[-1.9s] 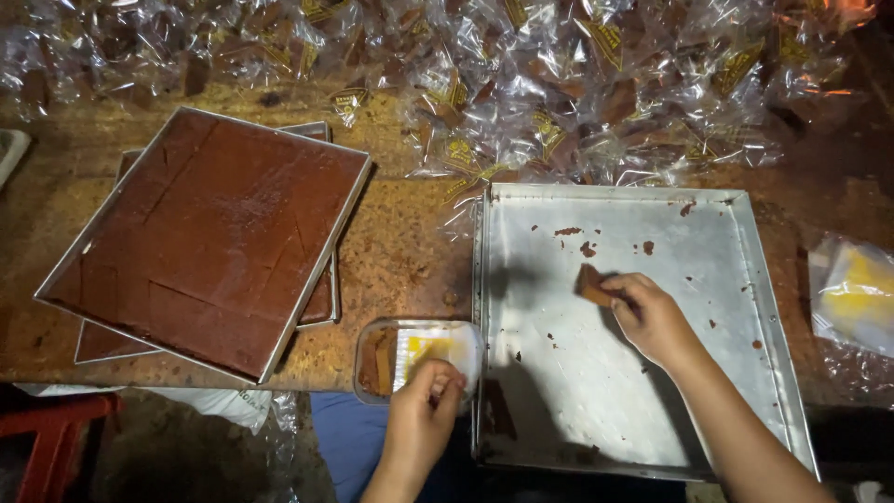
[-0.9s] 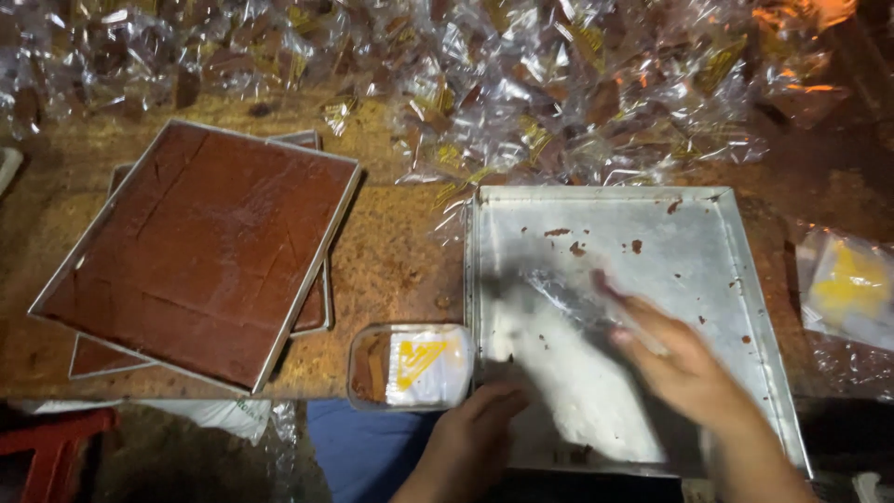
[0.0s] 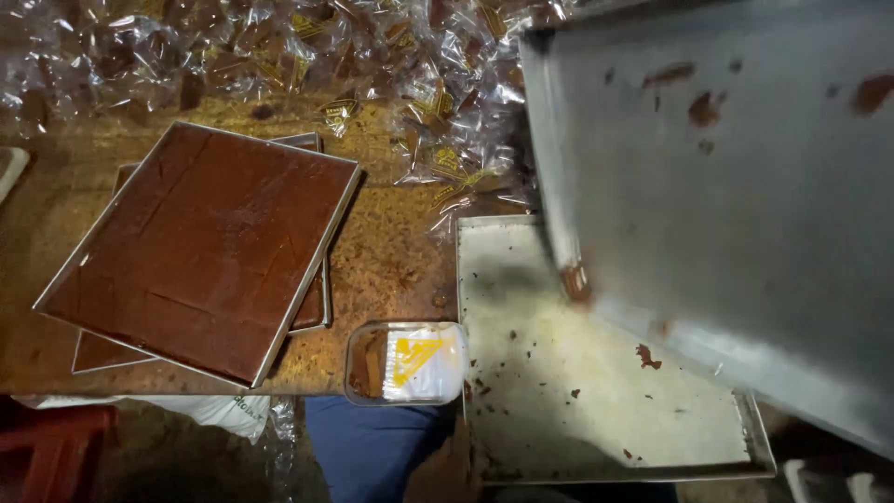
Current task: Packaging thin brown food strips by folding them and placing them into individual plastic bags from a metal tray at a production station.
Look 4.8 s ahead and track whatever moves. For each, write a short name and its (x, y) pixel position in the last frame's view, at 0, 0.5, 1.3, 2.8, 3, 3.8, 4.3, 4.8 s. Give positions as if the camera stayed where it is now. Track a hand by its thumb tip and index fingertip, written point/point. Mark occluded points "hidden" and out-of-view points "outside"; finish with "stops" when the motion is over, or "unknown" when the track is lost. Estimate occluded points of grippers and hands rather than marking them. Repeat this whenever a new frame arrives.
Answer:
empty shiny metal tray: (637, 306) (675, 266) (591, 220) (680, 89) (702, 74) (646, 243) (617, 332) (619, 320)
pile of bagged brown strips: (433, 70) (433, 70) (501, 25) outside outside (458, 27) stops
left hand: (480, 463)/(466, 425) (467, 441)/(483, 412) (470, 260)/(468, 208) (544, 115)/(555, 80) (535, 95)/(559, 76) unknown

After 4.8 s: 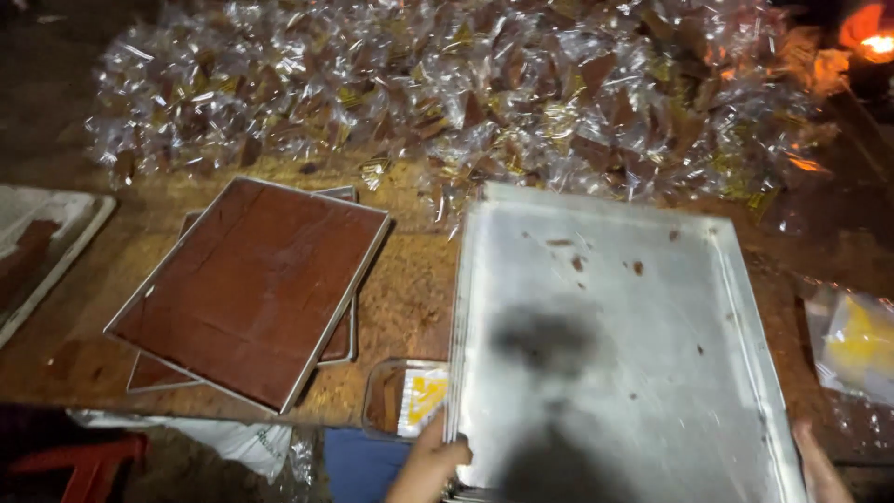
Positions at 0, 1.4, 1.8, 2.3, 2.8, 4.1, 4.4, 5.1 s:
empty shiny metal tray: (615, 356) (149, 255) (149, 255) (149, 255) (149, 255) (149, 255) (149, 255) hidden
metal tray of scored brown food: (254, 291) (270, 295) (270, 296) (270, 301) (273, 300) (578, 370) (732, 406) (609, 319)
left hand: (465, 454)/(467, 407) (257, 392)/(260, 408) (282, 398)/(290, 392) (283, 396)/(295, 390) (277, 393)/(274, 387) outside/(438, 436) (494, 451)/(546, 487) (380, 482)/(332, 462)
right hand: (848, 446)/(800, 432) (660, 357)/(657, 359) (649, 359)/(648, 358) (640, 359)/(641, 356) (638, 361)/(640, 357) (728, 427)/(714, 401) outside (573, 443)/(581, 430)

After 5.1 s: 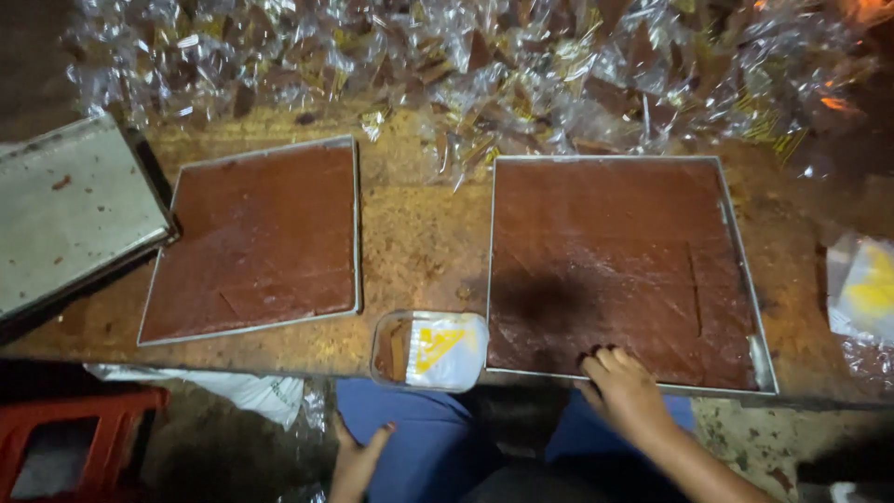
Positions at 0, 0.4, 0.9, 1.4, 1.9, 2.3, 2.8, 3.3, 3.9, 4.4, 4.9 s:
metal tray of scored brown food: (622, 268) (613, 297) (608, 289) stops
brown food strip: hidden hidden hidden hidden (507, 387) (511, 352) (490, 357) hidden hidden hidden hidden
clear bag with yellow print: hidden hidden (455, 336) (450, 341) (453, 340) (462, 326) (450, 333) (522, 172) hidden hidden hidden
brown food strip: hidden hidden hidden hidden hidden hidden hidden hidden (516, 325) (546, 157) hidden
clear bag with yellow print: hidden hidden hidden hidden hidden hidden hidden (451, 344) (453, 332) (538, 191) hidden
left hand: (390, 425)/(343, 407) (383, 433)/(373, 451) (477, 366)/(465, 362) (457, 360)/(459, 355) (457, 363)/(457, 357) (499, 373)/(503, 319) (461, 368)/(466, 343) (479, 378)/(476, 353) (475, 360)/(485, 327) (482, 374)/(484, 348) (466, 355)/(473, 344)
right hand: (579, 389)/(588, 376) (546, 434)/(540, 413) (524, 423)/(525, 406) (501, 421)/(520, 395) (526, 391)/(515, 354) (527, 374)/(510, 339) (516, 381)/(513, 367) (549, 291)/(555, 282) (512, 333)/(517, 315) (525, 325)/(520, 286) (561, 312)/(566, 291)

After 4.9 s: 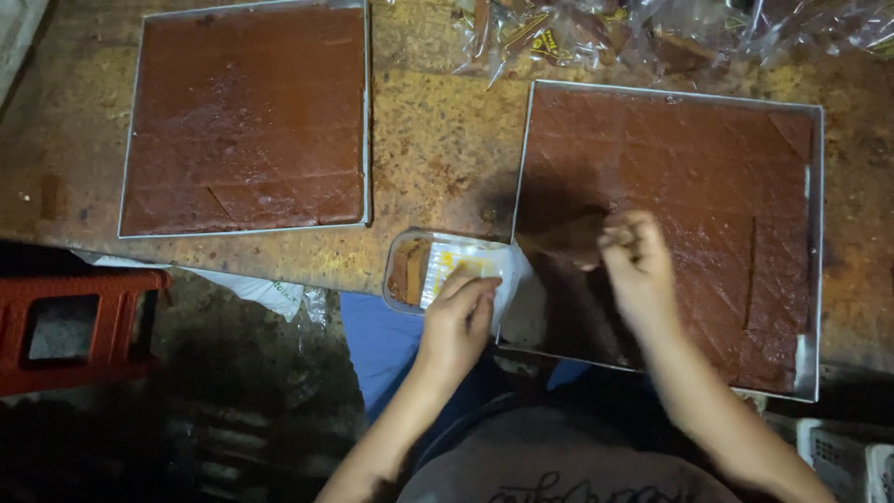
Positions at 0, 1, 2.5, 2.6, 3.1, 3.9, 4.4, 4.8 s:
brown food strip: hidden hidden hidden hidden (561, 195) (571, 231) (538, 262) (549, 267)
clear bag with yellow print: hidden hidden hidden (466, 266) (471, 266) (480, 269) (479, 265) (522, 269)
left hand: (492, 292)/(503, 280) (498, 300)/(499, 293) (522, 291)/(519, 266) (504, 296)/(504, 276) (496, 291)/(475, 282) (475, 263)/(483, 253) (487, 280)/(506, 271) (548, 331)/(567, 309)
right hand: (602, 248)/(613, 226) (548, 272)/(553, 231) (579, 220)/(574, 198) (551, 206)/(559, 146) (596, 184)/(606, 176) (577, 246)/(590, 214) (565, 287)/(565, 273) (560, 277)/(562, 256)

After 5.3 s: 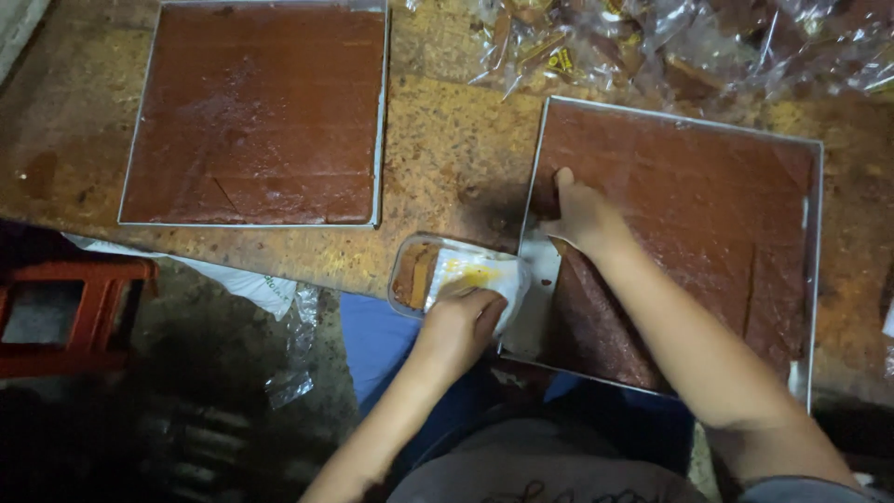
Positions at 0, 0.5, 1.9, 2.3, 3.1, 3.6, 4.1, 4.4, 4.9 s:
brown food strip: (548, 217) (526, 265) hidden hidden hidden hidden hidden hidden hidden
brown food strip: hidden hidden hidden (627, 274) (621, 262) (615, 287) (568, 288) hidden hidden
clear bag with yellow print: hidden hidden hidden (475, 281) (487, 282) (485, 280) (557, 281) hidden hidden
brown food strip: hidden hidden hidden hidden hidden (671, 264) (671, 264) (652, 258) (671, 291)
left hand: (507, 304)/(506, 301) (508, 277)/(521, 236) (560, 361)/(580, 330) (508, 314)/(505, 294) (502, 308)/(501, 301) (499, 312)/(522, 299) (601, 322)/(614, 307) (505, 319)/(510, 311) (499, 305)/(525, 276)
right hand: (543, 229)/(564, 193) (542, 282)/(534, 267) (556, 317)/(576, 277) (634, 322)/(613, 290) (622, 264)/(627, 245) (619, 303)/(612, 288) (588, 298)/(580, 276) (663, 285)/(634, 233) (658, 314)/(650, 288)

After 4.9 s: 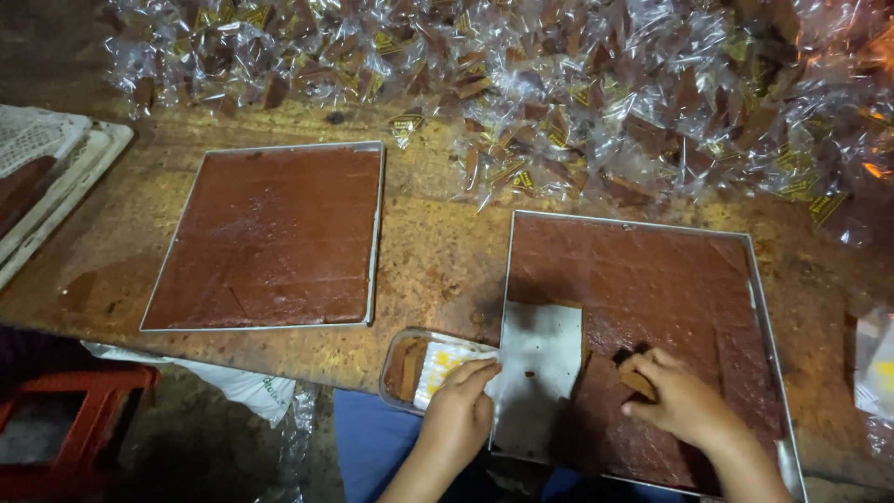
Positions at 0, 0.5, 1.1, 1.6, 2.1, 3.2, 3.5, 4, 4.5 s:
brown food strip: (637, 377) (576, 387) (535, 389) (507, 364) hidden hidden hidden hidden hidden
clear bag with yellow print: (461, 366) (525, 369) (462, 343) (471, 330) hidden hidden hidden hidden hidden
brown food strip: hidden hidden hidden hidden (597, 339) (519, 380) (581, 373) hidden hidden
clear bag with yellow print: hidden hidden hidden hidden (461, 370) (490, 351) (561, 367) hidden hidden
brown food strip: hidden hidden hidden hidden hidden hidden hidden (613, 396) (541, 384)
clear bag with yellow print: hidden hidden hidden hidden hidden hidden hidden (465, 372) (534, 375)
left hand: (478, 396)/(499, 366) (542, 422)/(564, 369) (474, 384)/(485, 334) (507, 388)/(519, 343) (490, 403)/(486, 403) (503, 398)/(524, 353) (529, 411)/(538, 387) (478, 406)/(478, 409) (550, 448)/(581, 417)
right hand: (635, 402)/(623, 376) (571, 401)/(560, 387) (509, 420)/(514, 383) (540, 398)/(514, 366) (599, 362)/(609, 324) (549, 408)/(514, 377) (617, 373)/(605, 377) (621, 422)/(624, 389) (570, 416)/(561, 377)

